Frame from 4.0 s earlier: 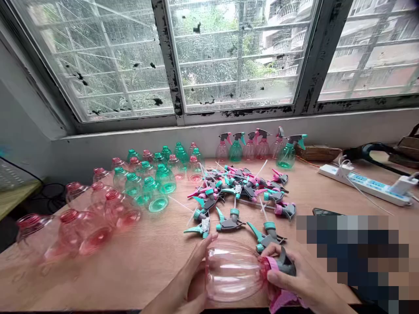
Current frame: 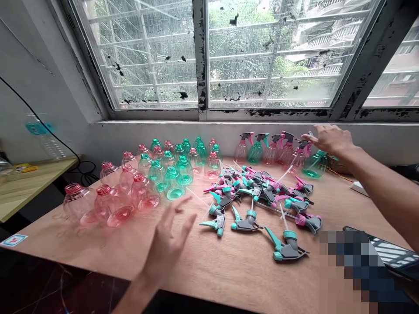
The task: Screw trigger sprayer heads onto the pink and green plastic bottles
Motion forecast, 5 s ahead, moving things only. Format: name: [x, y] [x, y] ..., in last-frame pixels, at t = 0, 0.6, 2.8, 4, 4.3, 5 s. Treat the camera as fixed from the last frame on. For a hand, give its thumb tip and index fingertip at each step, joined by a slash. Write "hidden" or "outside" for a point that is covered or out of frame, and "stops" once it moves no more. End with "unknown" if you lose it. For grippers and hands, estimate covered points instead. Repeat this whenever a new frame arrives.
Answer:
green plastic bottle: [174, 185] [174, 185] [244, 253] [252, 263] [253, 264] [257, 263]
teal and grey trigger sprayer head: [288, 249] [288, 249] [371, 278] [315, 266] [312, 266] [316, 267]
left hand: [194, 213]/[192, 197] [182, 188]/[177, 176] [235, 282]/[233, 231] [234, 297]/[224, 224] [225, 290]/[227, 225] [238, 306]/[224, 223]
right hand: [309, 134]/[312, 130] [286, 225]/[270, 208] [409, 290]/[330, 247] [291, 268]/[280, 270] [286, 270]/[281, 266] [288, 271]/[284, 267]

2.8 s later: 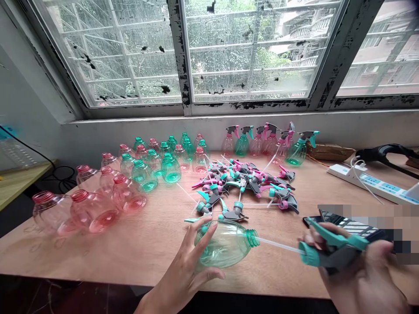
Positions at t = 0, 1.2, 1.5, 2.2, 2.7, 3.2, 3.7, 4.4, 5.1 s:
green plastic bottle: [225, 244] [234, 252] [235, 253] [237, 252] [237, 253] stops
teal and grey trigger sprayer head: [339, 250] [293, 247] stops
left hand: [221, 272]/[217, 225] [221, 286]/[211, 219] [213, 281]/[213, 219] [223, 294]/[211, 218] [220, 289]/[212, 219] [220, 287]/[214, 222] [220, 286]/[215, 221] [220, 290]/[215, 219] [218, 294]/[213, 220]
right hand: [366, 256]/[306, 228] [272, 252]/[264, 255] [267, 255]/[265, 251] [269, 255]/[267, 251] [269, 254]/[269, 251] [268, 254]/[269, 255] [270, 254]/[267, 253] stops

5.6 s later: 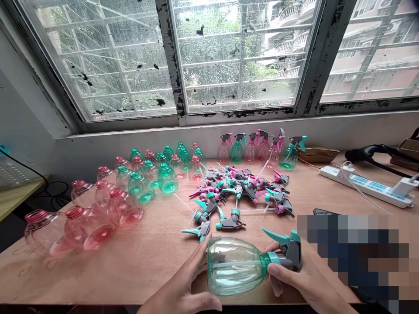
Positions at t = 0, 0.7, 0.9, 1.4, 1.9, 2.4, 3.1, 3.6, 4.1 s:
left hand: [219, 310]/[210, 228] [219, 302]/[209, 228] [220, 301]/[209, 229] [217, 296]/[206, 230] [218, 299]/[209, 231] [216, 296]/[208, 229] [221, 311]/[209, 230] [215, 300]/[210, 231] [214, 301]/[210, 230]

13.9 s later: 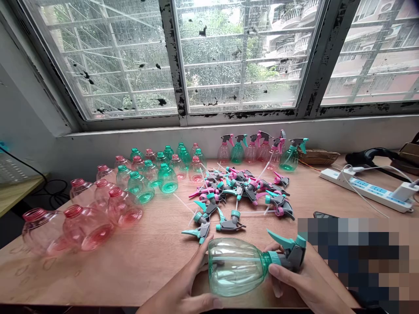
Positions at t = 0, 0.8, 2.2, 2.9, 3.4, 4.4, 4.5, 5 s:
left hand: [215, 308]/[214, 234] [217, 307]/[212, 232] [217, 305]/[214, 235] [214, 303]/[208, 228] [218, 305]/[212, 231] [214, 306]/[211, 232] [213, 305]/[210, 230] [215, 309]/[216, 236]

